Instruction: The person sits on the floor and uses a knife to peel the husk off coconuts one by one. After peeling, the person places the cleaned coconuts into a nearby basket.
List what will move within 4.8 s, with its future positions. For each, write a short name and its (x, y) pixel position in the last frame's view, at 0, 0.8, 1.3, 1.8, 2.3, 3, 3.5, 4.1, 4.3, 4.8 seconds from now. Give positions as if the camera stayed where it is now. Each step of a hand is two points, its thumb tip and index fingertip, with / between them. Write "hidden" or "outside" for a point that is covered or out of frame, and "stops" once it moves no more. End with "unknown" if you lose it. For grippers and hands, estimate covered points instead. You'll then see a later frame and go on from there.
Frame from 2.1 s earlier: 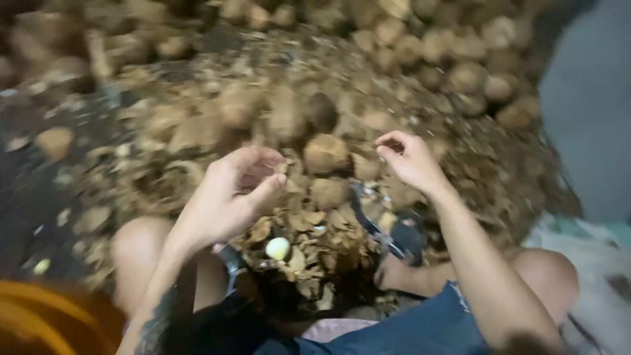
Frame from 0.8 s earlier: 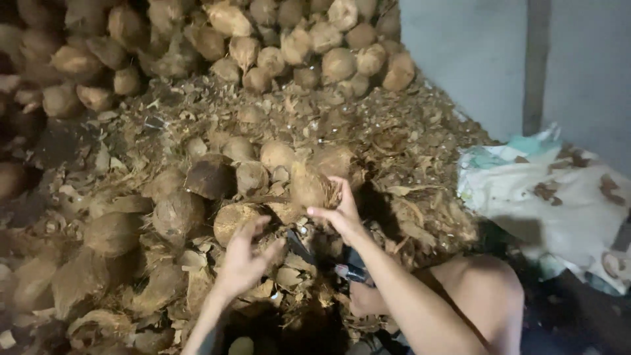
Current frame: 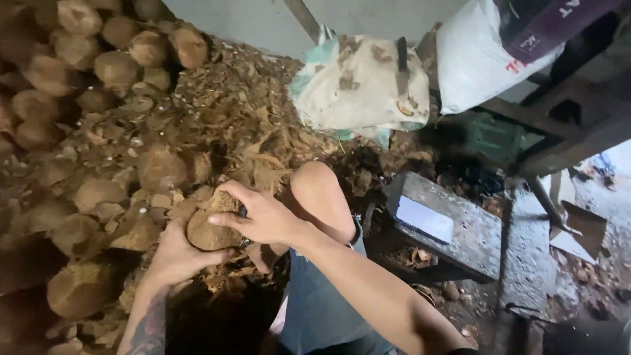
small brown coconut: (212, 227) (218, 217) (198, 244) (175, 251) (150, 295) (121, 331) (137, 330) (158, 333) (173, 313) (188, 319)
left hand: (232, 261)/(214, 226) (242, 239)/(214, 209) (215, 265)/(197, 240) (205, 268)/(153, 255) (141, 326)/(100, 296) (115, 337)/outside (148, 335)/(74, 344) (166, 349)/(145, 334) (167, 334)/(132, 303) (168, 329)/(148, 325)
right hand: (212, 220)/(215, 194) (229, 188)/(231, 186) (206, 230)/(200, 230) (152, 218)/(158, 213) (115, 266)/(126, 258) (83, 320)/(91, 296) (62, 282)/(94, 323) (91, 261)/(116, 302) (145, 215)/(151, 253) (162, 301)/(162, 306)

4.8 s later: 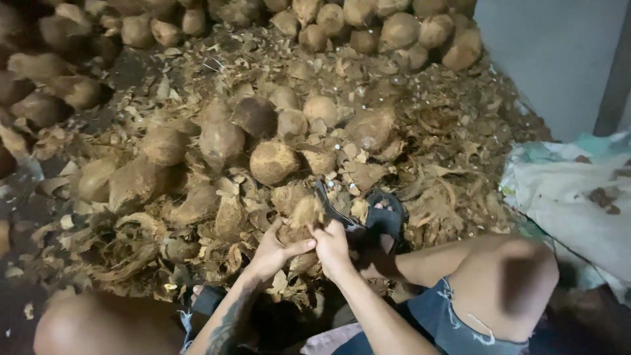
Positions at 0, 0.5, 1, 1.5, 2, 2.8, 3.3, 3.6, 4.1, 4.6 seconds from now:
small brown coconut: (299, 244) (309, 242) (254, 235) (242, 257) (245, 245) (236, 251) (244, 254) stops
curved knife with reddish handle: (335, 210) (335, 210) (335, 210) (335, 203) (267, 225) (175, 280) (210, 303) (276, 299) (244, 305) (257, 305)
left hand: (302, 246)/(287, 226) (316, 250)/(311, 217) (237, 236)/(252, 208) (223, 240)/(240, 237) (216, 232)/(242, 220) (218, 235)/(239, 232) (230, 240)/(240, 238) (220, 244)/(239, 228) (227, 238)/(244, 235) (224, 238)/(241, 234)
right hand: (309, 221)/(306, 224) (355, 190)/(350, 184) (424, 216)/(432, 207) (360, 241)/(353, 216) (333, 262)/(332, 253) (293, 335)/(305, 328) (292, 331)/(294, 331) (313, 306)/(312, 305) (300, 315)/(304, 313) (307, 311)/(309, 307)

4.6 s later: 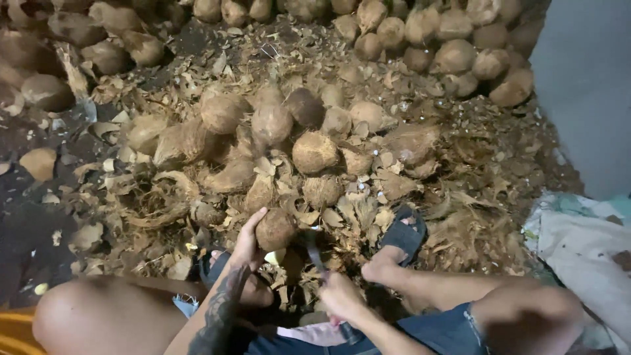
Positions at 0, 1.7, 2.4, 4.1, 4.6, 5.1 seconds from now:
curved knife with reddish handle: (319, 266) (328, 279) (332, 261) (334, 264) (335, 247) (321, 267)
right hand: (325, 296)/(328, 294) (322, 303)/(324, 299) (329, 292)/(327, 292) (331, 292)/(334, 295) (331, 288)/(332, 287) (322, 307)/(327, 306)

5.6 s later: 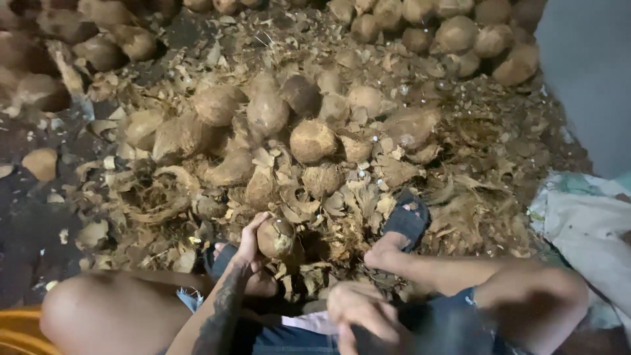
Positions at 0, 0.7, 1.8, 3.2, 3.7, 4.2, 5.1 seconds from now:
small brown coconut: (276, 238) (276, 234) (272, 227) (268, 224) (268, 230) (267, 227) (271, 225)
curved knife with reddish handle: (314, 258) (310, 258) (306, 259) (314, 260) (327, 266) (299, 264) (332, 247)
left hand: (266, 214)/(271, 220) (269, 214)/(281, 214) (257, 205)/(266, 208) (253, 205)/(271, 207) (257, 206)/(276, 211) (259, 206)/(275, 216) (261, 201)/(279, 212)
right hand: (366, 316)/(333, 309) (325, 297)/(330, 296) (314, 295)/(318, 295) (322, 295)/(324, 294) (330, 290)/(324, 278) (315, 292)/(310, 285) (331, 294)/(326, 297)

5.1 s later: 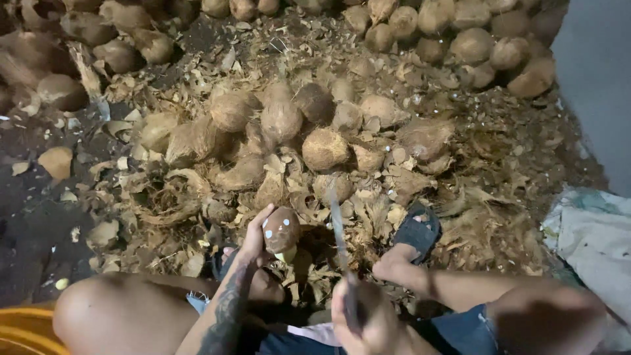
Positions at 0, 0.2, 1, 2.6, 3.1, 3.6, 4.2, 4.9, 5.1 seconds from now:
curved knife with reddish handle: (343, 256) (314, 269) (341, 265) (336, 274) (311, 268) hidden hidden (315, 272) (311, 265)
left hand: (272, 206)/(289, 217) (268, 209)/(287, 220) (261, 209)/(283, 203) (268, 209)/(285, 222) (274, 210)/(283, 217) (276, 214)/(287, 223) (275, 211)/(275, 213) (274, 212)/(283, 213) (268, 207)/(281, 207)
right hand: (341, 305)/(335, 308) (333, 316)/(337, 320) (340, 297)/(342, 293) (338, 298)/(334, 295) (325, 301)/(323, 295) (344, 311)/(350, 279) (298, 283)/(303, 277) (324, 309)/(329, 307) (326, 309)/(330, 307)

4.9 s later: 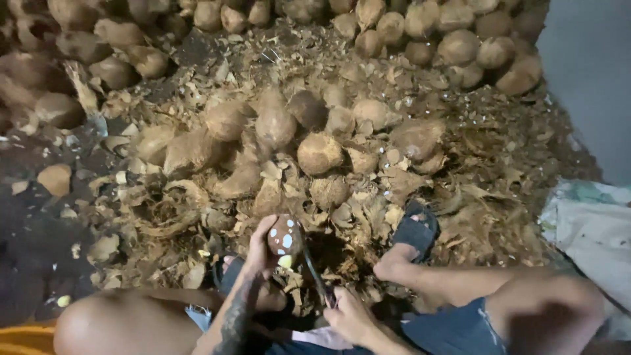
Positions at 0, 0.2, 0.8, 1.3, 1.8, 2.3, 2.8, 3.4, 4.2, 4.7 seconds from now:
small brown coconut: (284, 237) (277, 230) (277, 230) (276, 230) (284, 246) (273, 230) (284, 238) (286, 248) (283, 235) (277, 237)
curved knife with reddish handle: (315, 274) (311, 267) (324, 253) (340, 263) (318, 272) (346, 247) (338, 268) (331, 274) (359, 262) (336, 260)
left hand: (272, 217)/(281, 218) (266, 212)/(279, 211) (261, 212)/(276, 212) (260, 208)/(281, 211) (280, 222)/(289, 237) (256, 210)/(275, 207) (276, 215)/(293, 223) (280, 223)/(296, 224) (273, 212)/(284, 217) (260, 218)/(285, 211)
right hand: (326, 311)/(331, 308) (327, 310)/(332, 308) (329, 296)/(334, 294) (340, 302)/(352, 282) (333, 307)/(341, 309) (324, 318)/(327, 310) (338, 302)/(346, 294) (343, 309)/(342, 309) (333, 308)/(360, 261) (337, 302)/(342, 303)

